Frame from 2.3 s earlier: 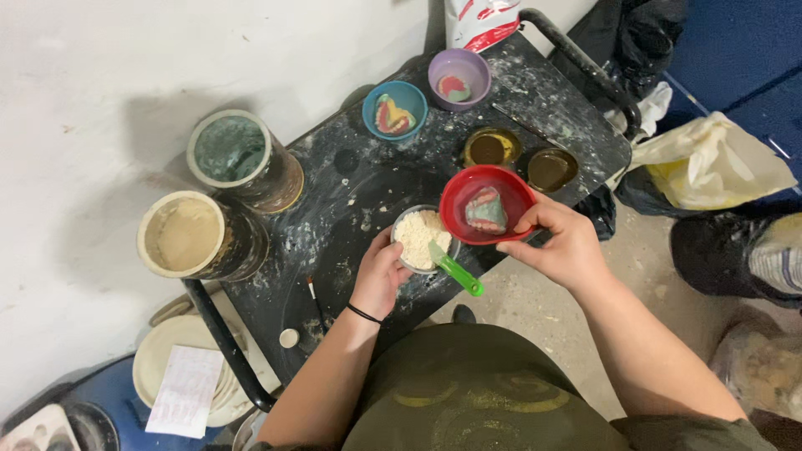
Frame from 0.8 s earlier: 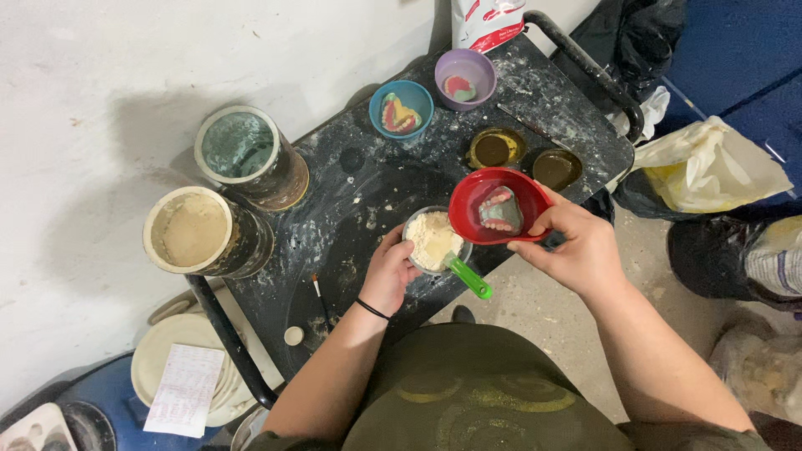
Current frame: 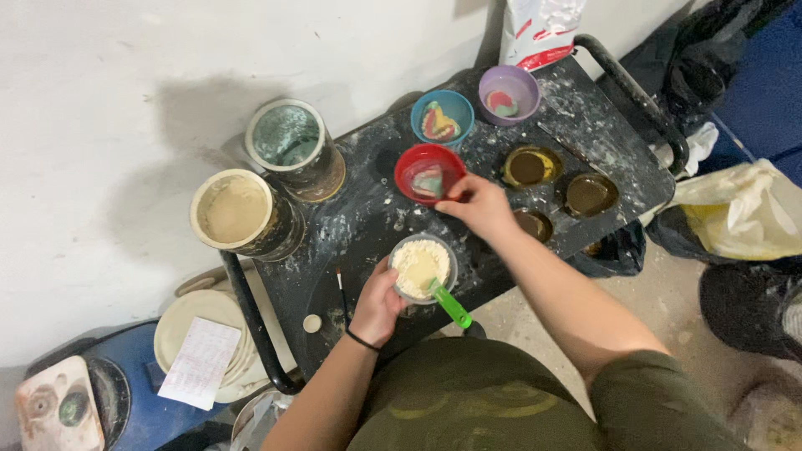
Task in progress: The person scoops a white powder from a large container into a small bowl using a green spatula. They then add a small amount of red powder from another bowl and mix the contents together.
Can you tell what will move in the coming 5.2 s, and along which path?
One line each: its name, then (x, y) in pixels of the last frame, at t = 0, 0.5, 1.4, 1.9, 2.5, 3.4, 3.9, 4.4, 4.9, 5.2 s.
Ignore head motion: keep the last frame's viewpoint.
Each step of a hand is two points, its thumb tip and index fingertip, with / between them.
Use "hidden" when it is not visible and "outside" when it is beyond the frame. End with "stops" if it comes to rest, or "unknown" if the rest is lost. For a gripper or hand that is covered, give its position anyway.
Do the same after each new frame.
red bowl with dental cast: (430, 173) (390, 153) stops
clear plastic mixing cup: (422, 267) (416, 263) (474, 254) (482, 256) (479, 257) (476, 260) (470, 261) (468, 263) (459, 247) (462, 252)
green-handled spatula: (449, 303) (446, 298) (519, 255) (514, 258) (520, 250) (507, 250) (511, 251) (502, 254) (490, 269) (504, 249)
left hand: (398, 268)/(401, 251) (392, 266)/(395, 245) (442, 238)/(465, 230) (453, 236)/(478, 232) (451, 233)/(478, 229) (452, 233)/(477, 231) (444, 233)/(471, 229) (444, 235)/(466, 221) (433, 225)/(458, 223) (437, 225)/(464, 226)
right hand: (436, 207)/(451, 194) (398, 186)/(402, 172) (514, 259)/(506, 248) (501, 260)/(494, 256) (505, 256)/(503, 249) (492, 255)/(487, 250) (494, 257)/(492, 251) (485, 259)/(481, 254) (477, 272)/(473, 265) (491, 253)/(485, 248)

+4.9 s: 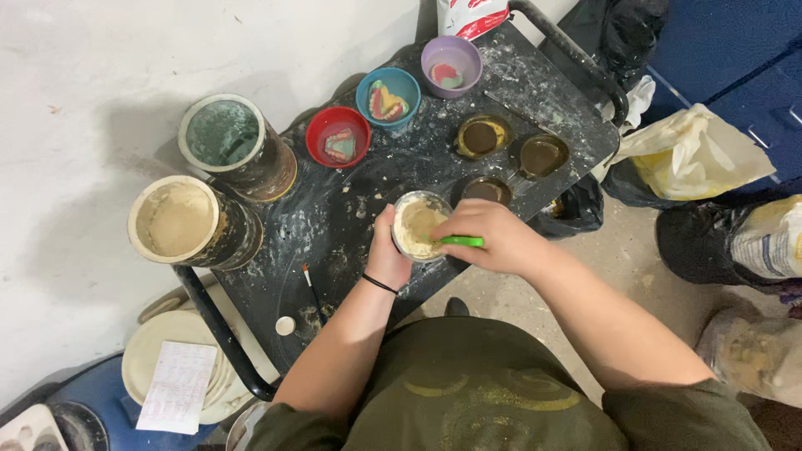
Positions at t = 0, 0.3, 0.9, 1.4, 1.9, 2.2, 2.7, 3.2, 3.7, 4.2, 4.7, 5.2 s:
red bowl with dental cast: (338, 137) (338, 137) (338, 137) (338, 137) (338, 137) (341, 138) (434, 154) (481, 186) (482, 193) (481, 186) (470, 182) (470, 185)
clear plastic mixing cup: (422, 225) (426, 230) (419, 230) (410, 224) (374, 232) (375, 230) (398, 224) (424, 227) (428, 230) (426, 228) stops
green-handled spatula: (451, 241) (463, 219) (445, 229) (439, 244) (410, 253) (414, 253) (435, 252) (460, 258) (463, 261) (462, 262) (456, 263) (454, 261)
left hand: (392, 207)/(419, 202) (397, 207)/(424, 204) (388, 209)/(413, 205) (375, 206)/(403, 203) (332, 220)/(366, 212) (334, 217)/(366, 209) (358, 211)/(389, 203) (390, 206)/(420, 201) (396, 207)/(424, 201) (393, 208)/(421, 202) (386, 207)/(418, 202) (385, 209)/(415, 201)
right hand: (440, 246)/(434, 239) (451, 225)/(444, 221) (430, 239)/(427, 232) (429, 247)/(421, 240) (368, 177)/(360, 142) (348, 171)/(357, 160) (449, 201)/(463, 179) (493, 226)/(512, 211) (492, 233)/(517, 219) (494, 228)/(515, 214) (485, 222)/(505, 206) (486, 227)/(507, 212)

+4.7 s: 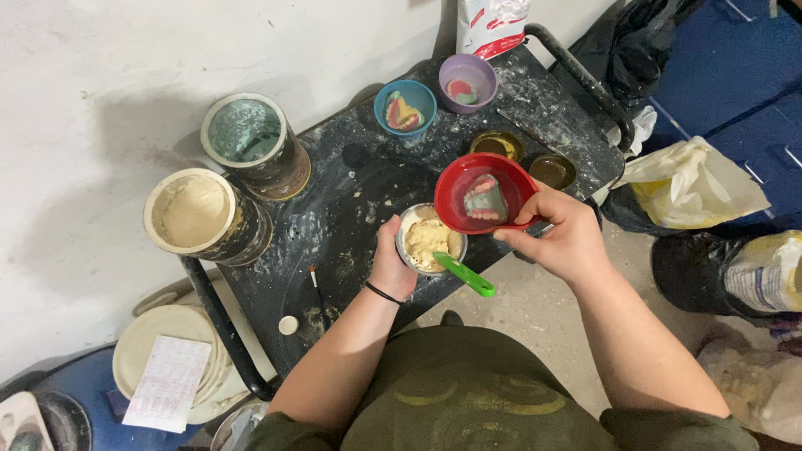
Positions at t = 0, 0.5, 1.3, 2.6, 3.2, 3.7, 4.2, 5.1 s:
red bowl with dental cast: (485, 194) (486, 197) (394, 161) (354, 141) stops
clear plastic mixing cup: (431, 239) (430, 237) (394, 253) (464, 235) (463, 235) (457, 232) (460, 236) (457, 241)
green-handled spatula: (462, 273) (461, 271) (426, 285) (486, 230) (489, 240) (480, 237) (472, 231) (486, 226)
left hand: (398, 214)/(428, 211) (396, 216)/(425, 210) (360, 233)/(391, 228) (443, 207)/(460, 204) (438, 208)/(460, 205) (433, 207)/(456, 204) (432, 209)/(457, 210) (428, 214)/(451, 213)
right hand: (496, 234)/(516, 220) (498, 239)/(519, 226) (404, 195)/(417, 184) (515, 231)/(511, 231) (514, 232)/(521, 245) (498, 230)/(508, 239) (481, 230)/(498, 234) (491, 225)/(510, 225)

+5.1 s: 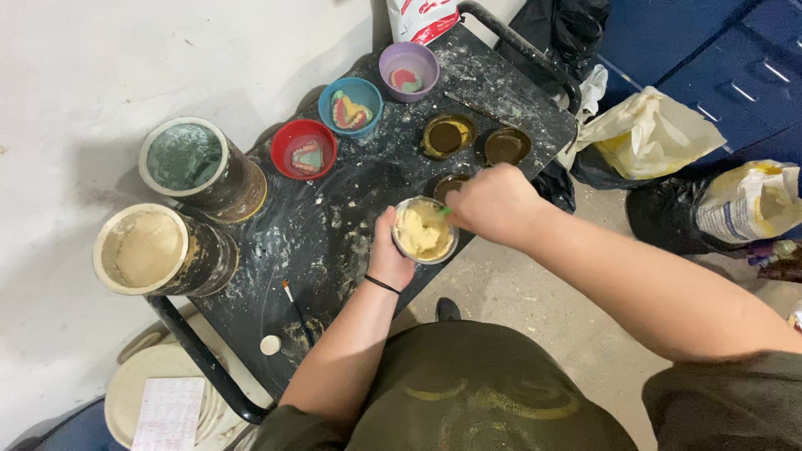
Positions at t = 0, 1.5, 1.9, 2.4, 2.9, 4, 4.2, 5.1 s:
clear plastic mixing cup: (425, 231) (416, 222) (420, 223) (409, 214) (412, 216) (441, 225) (448, 227) (432, 213)
green-handled spatula: (445, 212) (434, 230) (431, 203) (428, 223) (441, 209) (452, 193) (445, 196) (443, 203)
left hand: (391, 209)/(415, 203) (384, 200)/(407, 196) (389, 200)/(412, 195) (377, 195)/(397, 187) (380, 194)/(399, 188) (421, 221)/(431, 187) (424, 205)/(441, 188) (397, 193)/(415, 185)
right hand: (450, 210)/(468, 207) (440, 223)/(459, 225) (440, 199)/(458, 201) (438, 219)/(456, 222) (453, 212)/(467, 215) (470, 184)/(460, 179) (460, 181)/(454, 176) (455, 195)/(468, 200)

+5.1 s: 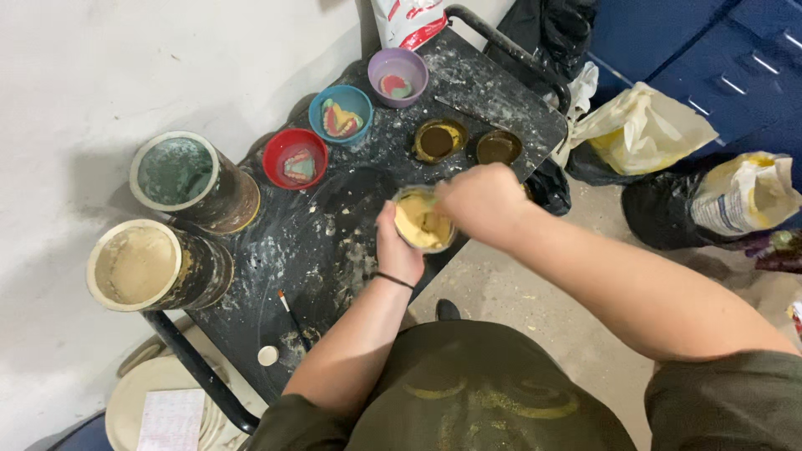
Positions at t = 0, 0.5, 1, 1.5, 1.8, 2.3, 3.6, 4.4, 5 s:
clear plastic mixing cup: (425, 218) (415, 211) (411, 210) (410, 213) (408, 215) (411, 216) (415, 215) (438, 233) (420, 207)
green-handled spatula: (435, 208) (430, 214) (435, 218) (438, 209) (431, 223) (437, 210) (458, 214) (444, 194) (452, 197)
left hand: (389, 199)/(408, 190) (382, 195)/(399, 190) (381, 192)/(397, 189) (376, 194)/(397, 191) (375, 196)/(392, 193) (378, 196)/(397, 195) (381, 194)/(401, 191) (428, 211)/(426, 195) (392, 191)/(390, 189)
right hand: (447, 200)/(459, 204) (450, 214)/(455, 225) (451, 217)/(455, 223) (460, 206)/(463, 217) (452, 216)/(459, 228) (460, 205)/(466, 221) (492, 221)/(489, 210) (468, 177)/(458, 172) (479, 205)/(489, 213)

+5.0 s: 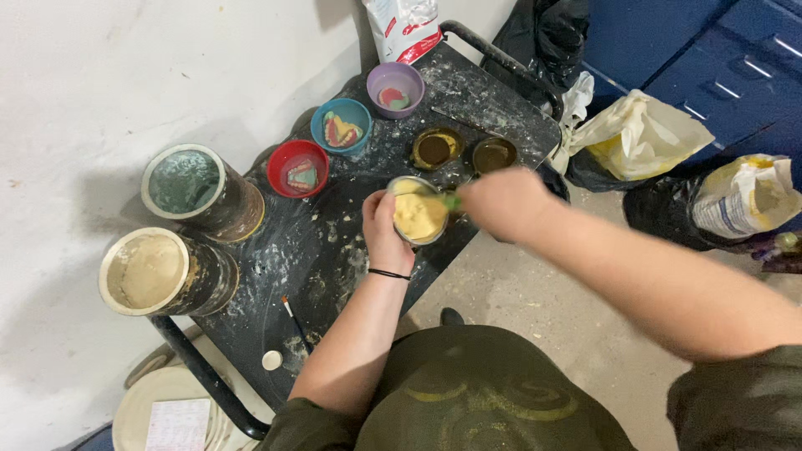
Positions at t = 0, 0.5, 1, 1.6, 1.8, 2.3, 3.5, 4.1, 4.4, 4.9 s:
clear plastic mixing cup: (417, 210) (424, 215) (411, 217) (424, 214) (411, 209) (408, 207) (418, 192) (382, 199) (390, 196) (412, 195)
green-handled spatula: (446, 199) (439, 205) (438, 232) (456, 211) (478, 191) (469, 203) (437, 224) (471, 196) (466, 201) (481, 182)
left hand: (390, 195)/(388, 194) (395, 198)/(408, 182) (385, 200)/(389, 183) (388, 198)/(411, 193) (376, 199)/(398, 193) (376, 197)/(391, 188) (391, 183)/(391, 168) (344, 196)/(358, 185) (349, 191)/(362, 179) (382, 178)/(391, 168)
right hand: (472, 206)/(482, 214) (452, 197)/(455, 198) (447, 237)/(452, 233) (469, 216)/(470, 215) (488, 197)/(488, 205) (492, 208)/(478, 198) (449, 228)/(447, 238) (482, 199)/(478, 189) (487, 205)/(475, 198) (491, 193)/(485, 178)

